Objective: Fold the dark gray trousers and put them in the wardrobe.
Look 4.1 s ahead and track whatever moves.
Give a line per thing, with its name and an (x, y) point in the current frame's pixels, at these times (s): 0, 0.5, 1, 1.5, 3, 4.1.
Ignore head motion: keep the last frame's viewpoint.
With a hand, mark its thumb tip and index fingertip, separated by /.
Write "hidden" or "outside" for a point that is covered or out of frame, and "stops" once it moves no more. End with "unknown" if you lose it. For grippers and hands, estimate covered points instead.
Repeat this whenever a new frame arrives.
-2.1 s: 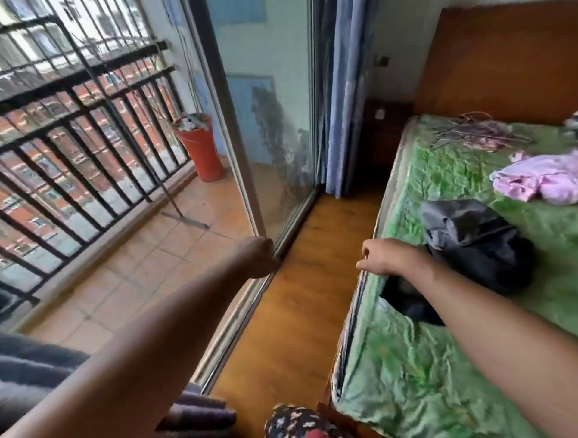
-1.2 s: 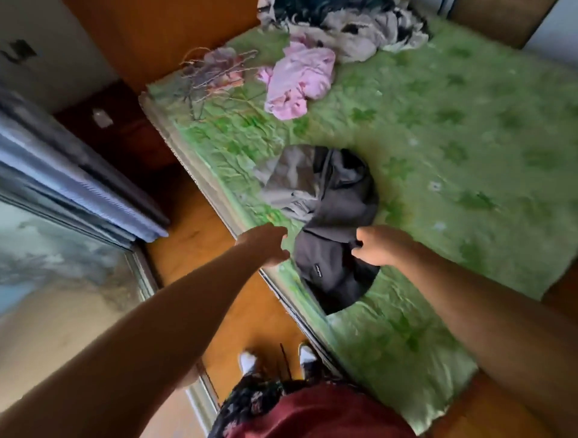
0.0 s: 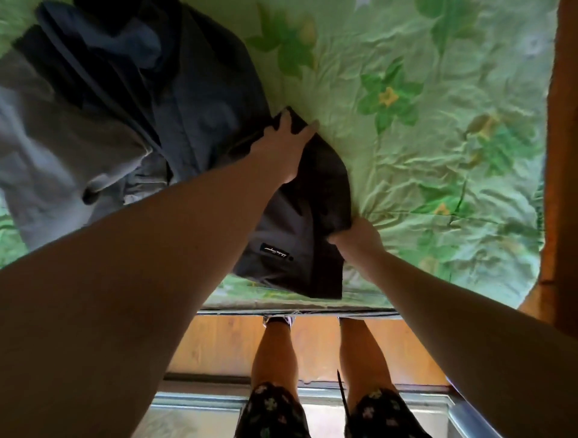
dark gray trousers: (226, 126) (260, 148) hidden hidden hidden hidden
left hand: (282, 164)/(311, 125) (277, 129)/(284, 101) unknown
right hand: (327, 240)/(344, 234) (359, 199)/(358, 194) unknown

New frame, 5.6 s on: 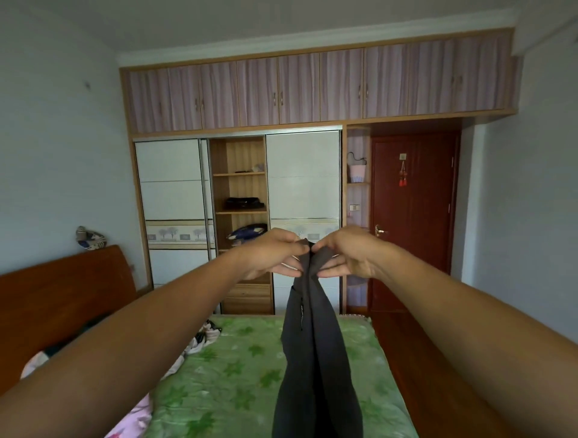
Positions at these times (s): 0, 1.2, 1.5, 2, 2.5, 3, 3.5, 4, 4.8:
dark gray trousers: (316, 370) (329, 374) (338, 378) (321, 347) (337, 344) (316, 333) (320, 331) (328, 327) (310, 331)
left hand: (310, 249)/(308, 255) (275, 273)/(271, 280) (273, 287)/(276, 292) (274, 220)/(280, 233) (279, 251)/(280, 246) (271, 198)/(276, 189) (320, 223)/(310, 215) (311, 194)/(308, 187) (287, 195)/(282, 191)
right hand: (329, 253)/(314, 254) (344, 286)/(339, 281) (347, 286)/(342, 280) (353, 244)/(349, 237) (352, 243)/(348, 237) (350, 215)/(345, 207) (328, 213)/(325, 202) (370, 294)/(371, 298) (360, 302)/(356, 298)

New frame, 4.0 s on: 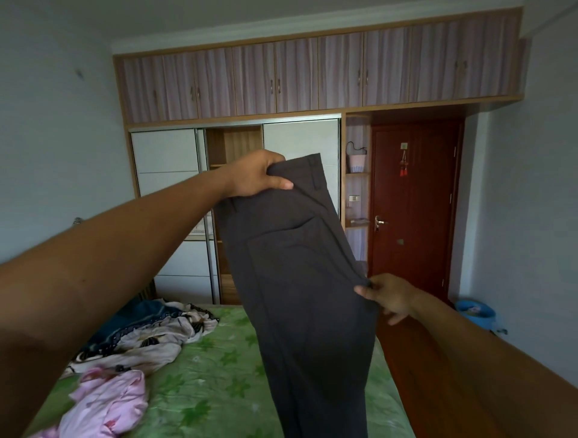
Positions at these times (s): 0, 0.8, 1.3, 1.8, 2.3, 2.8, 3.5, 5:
dark gray trousers: (309, 321) (289, 325) (282, 330) (292, 338) (299, 328) (312, 400) outside outside
left hand: (292, 183)/(289, 176) (263, 184)/(260, 180) (276, 204)/(272, 198) (218, 235)/(230, 216) (223, 160)/(235, 159) (269, 282)/(272, 271) (279, 378)/(282, 368) outside
right hand: (355, 287)/(357, 291) (345, 295)/(341, 290) (301, 236)/(294, 221) (305, 216)/(300, 208) (356, 173)/(346, 158) (344, 289)/(340, 277) (327, 376)/(329, 368) outside

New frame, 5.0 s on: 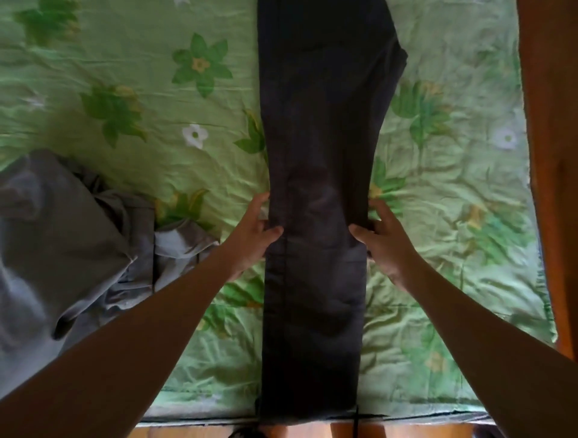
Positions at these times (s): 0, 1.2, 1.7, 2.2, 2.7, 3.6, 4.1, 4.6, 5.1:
dark gray trousers: (319, 181) (322, 241) (324, 245) (321, 161) (320, 174) (330, 203) (324, 149) (326, 160) (332, 194)
left hand: (281, 230)/(276, 196) (287, 402)/(294, 384) (266, 403)/(277, 364) (282, 243)/(280, 232) (279, 288)/(277, 283) (286, 295)/(286, 290) (287, 220)/(285, 219) (284, 285)/(290, 273) (291, 303)/(291, 294)
right hand: (346, 228)/(351, 207) (348, 402)/(343, 388) (362, 412)/(351, 362) (345, 252)/(356, 253) (338, 276)/(341, 279) (350, 307)/(344, 298) (360, 211)/(351, 222) (357, 276)/(352, 272) (359, 299)/(355, 299)

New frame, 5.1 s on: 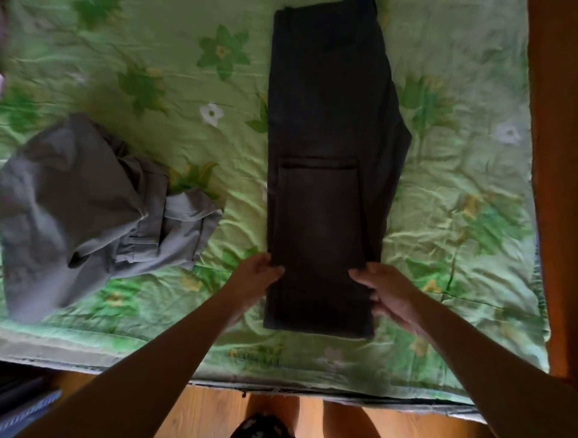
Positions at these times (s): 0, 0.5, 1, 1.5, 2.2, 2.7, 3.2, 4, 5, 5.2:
dark gray trousers: (330, 172) (325, 159) (329, 160) (332, 156) (331, 154) (331, 157) (330, 156) (328, 140) (328, 169) (329, 194)
left hand: (283, 271)/(284, 263) (274, 128)/(283, 111) (308, 151)/(303, 123) (307, 152)/(301, 124) (308, 151)/(303, 122) (309, 149)/(302, 120) (284, 128)/(279, 113) (285, 128)/(276, 118) (273, 251)/(271, 253) (277, 290)/(271, 292)
right hand: (347, 273)/(345, 274) (345, 114)/(350, 108) (319, 156)/(329, 127) (409, 159)/(411, 129) (403, 144)/(397, 130) (410, 144)/(410, 140) (333, 127)/(349, 126) (342, 121)/(346, 135) (362, 258)/(370, 260) (367, 296)/(369, 292)

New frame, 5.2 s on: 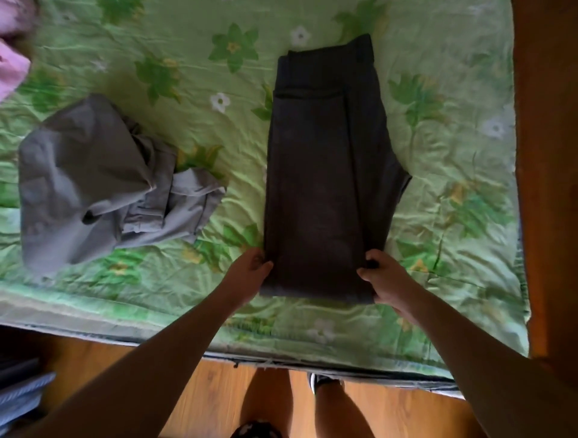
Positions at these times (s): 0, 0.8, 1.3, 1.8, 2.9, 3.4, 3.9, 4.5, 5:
dark gray trousers: (325, 176) (323, 199) (327, 175) (327, 184) (326, 176) (324, 180) (329, 114) (325, 164) (328, 195)
left hand: (273, 264)/(267, 267) (277, 152)/(281, 142) (282, 104)/(284, 97) (301, 112)/(294, 87) (295, 248)/(290, 221) (263, 247)/(278, 232) (278, 113)/(282, 118) (277, 197)/(278, 177) (285, 216)/(282, 204)
right hand: (358, 274)/(360, 269) (331, 148)/(341, 146) (343, 99)/(351, 92) (320, 108)/(328, 83) (348, 257)/(356, 230) (384, 266)/(363, 243) (361, 99)/(357, 113) (359, 207)/(351, 205) (352, 245)/(349, 233)

